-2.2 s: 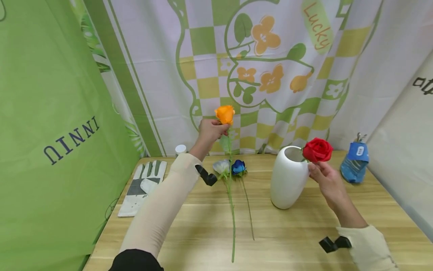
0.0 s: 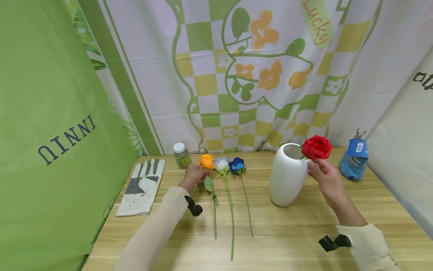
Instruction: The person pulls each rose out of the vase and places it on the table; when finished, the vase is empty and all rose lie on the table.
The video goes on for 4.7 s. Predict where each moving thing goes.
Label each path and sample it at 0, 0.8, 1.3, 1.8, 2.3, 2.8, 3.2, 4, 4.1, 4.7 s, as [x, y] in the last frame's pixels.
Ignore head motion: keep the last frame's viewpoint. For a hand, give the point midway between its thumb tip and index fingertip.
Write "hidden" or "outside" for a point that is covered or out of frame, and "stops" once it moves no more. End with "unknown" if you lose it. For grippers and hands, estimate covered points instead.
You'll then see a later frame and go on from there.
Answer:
red rose: [317, 148] [317, 148] [317, 148] [317, 148] [317, 148] [317, 148] [317, 148] [317, 133] [317, 130] [319, 110]
left hand: [211, 171] [209, 171] [212, 163] [233, 148] [269, 143] [302, 153] [305, 155] [306, 144] [306, 142] [308, 127]

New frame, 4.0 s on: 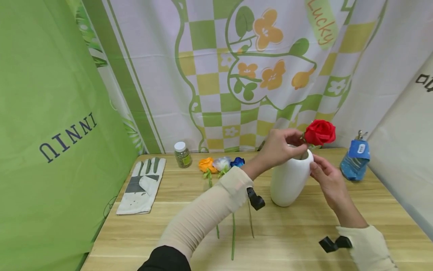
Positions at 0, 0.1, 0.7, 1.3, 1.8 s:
red rose: [320, 133] [320, 130] [323, 110] [328, 86] [343, 46]
left hand: [309, 144] [309, 143] [311, 127] [315, 105] [325, 75]

